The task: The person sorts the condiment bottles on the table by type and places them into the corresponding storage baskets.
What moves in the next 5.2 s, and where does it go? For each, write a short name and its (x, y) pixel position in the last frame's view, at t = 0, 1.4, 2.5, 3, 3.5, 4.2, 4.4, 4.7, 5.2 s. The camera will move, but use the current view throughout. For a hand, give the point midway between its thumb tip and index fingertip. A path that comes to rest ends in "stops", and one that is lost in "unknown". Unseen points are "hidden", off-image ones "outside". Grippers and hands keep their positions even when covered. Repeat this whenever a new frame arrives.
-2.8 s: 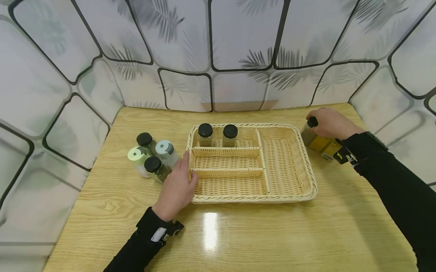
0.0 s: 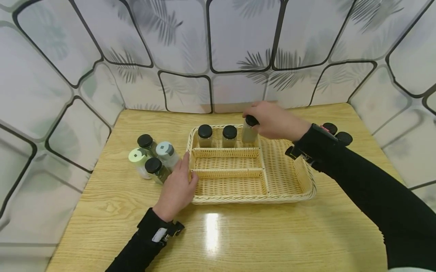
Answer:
right hand: (249, 123) (246, 135) (247, 134) (264, 130) (280, 126) (301, 125) (308, 125) (317, 126) (322, 130)

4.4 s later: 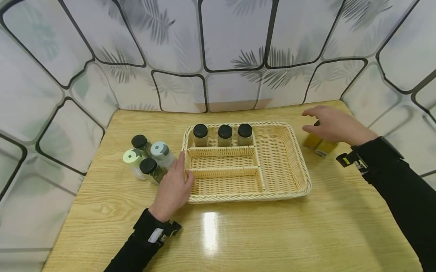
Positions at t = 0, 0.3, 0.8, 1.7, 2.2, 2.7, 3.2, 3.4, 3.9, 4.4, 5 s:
black-lidded jar of yellow spice: (313, 138) (313, 138) (315, 135) (313, 132) (315, 124) (310, 124) (297, 128) (290, 130) (272, 134) (249, 140) (229, 148)
right hand: (301, 122) (311, 124) (315, 127) (314, 124) (314, 117) (309, 116) (295, 120) (288, 122) (270, 127) (247, 133) (225, 142)

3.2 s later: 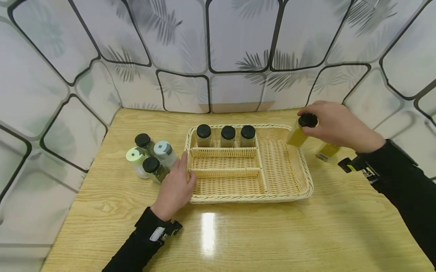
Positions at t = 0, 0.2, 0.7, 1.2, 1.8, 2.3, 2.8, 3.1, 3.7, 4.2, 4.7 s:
black-lidded jar of yellow spice: (301, 131) (294, 132) (277, 136) (254, 142) (233, 149) (217, 154) (208, 155) (203, 156) stops
right hand: (299, 123) (292, 124) (274, 129) (251, 135) (229, 143) (212, 148) (203, 152) (198, 153) (197, 154) (197, 154) (210, 148)

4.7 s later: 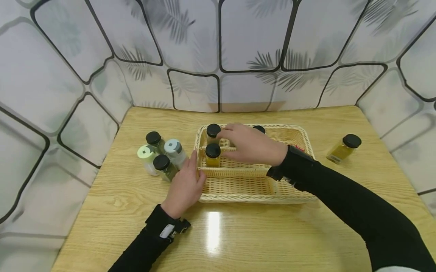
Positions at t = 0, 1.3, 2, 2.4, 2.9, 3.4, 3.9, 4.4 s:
black-lidded labeled jar of yellow spice: (343, 149) (343, 149) (343, 149) (343, 149) (357, 148) (352, 149) (352, 148) (354, 144)
right hand: (220, 147) (296, 140) (323, 138) (336, 138) (343, 140) (344, 141) (344, 140) (342, 135)

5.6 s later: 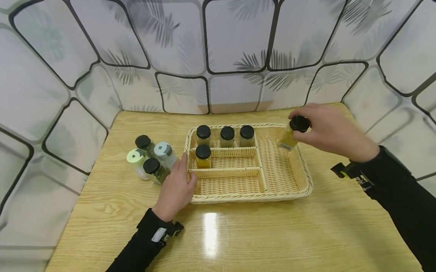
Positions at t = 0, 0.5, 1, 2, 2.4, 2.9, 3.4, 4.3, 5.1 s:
black-lidded labeled jar of yellow spice: (293, 134) (273, 138) (256, 147) (245, 152) stops
right hand: (291, 126) (270, 131) (254, 139) (241, 149) (238, 153) (238, 154) (238, 154) (275, 147) (294, 151)

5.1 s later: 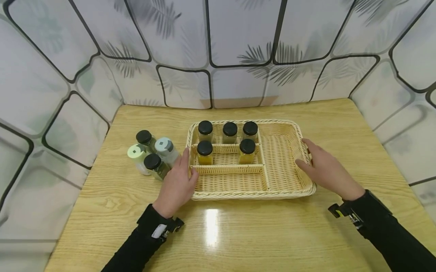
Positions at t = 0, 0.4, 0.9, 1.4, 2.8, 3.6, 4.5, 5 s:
white shaker with light blue lid: (167, 151) (167, 151) (167, 151) (167, 151) (172, 156) (171, 145) (237, 144) (281, 150)
left hand: (191, 158) (191, 158) (192, 158) (185, 160) (171, 146) (167, 135) (237, 132) (279, 141)

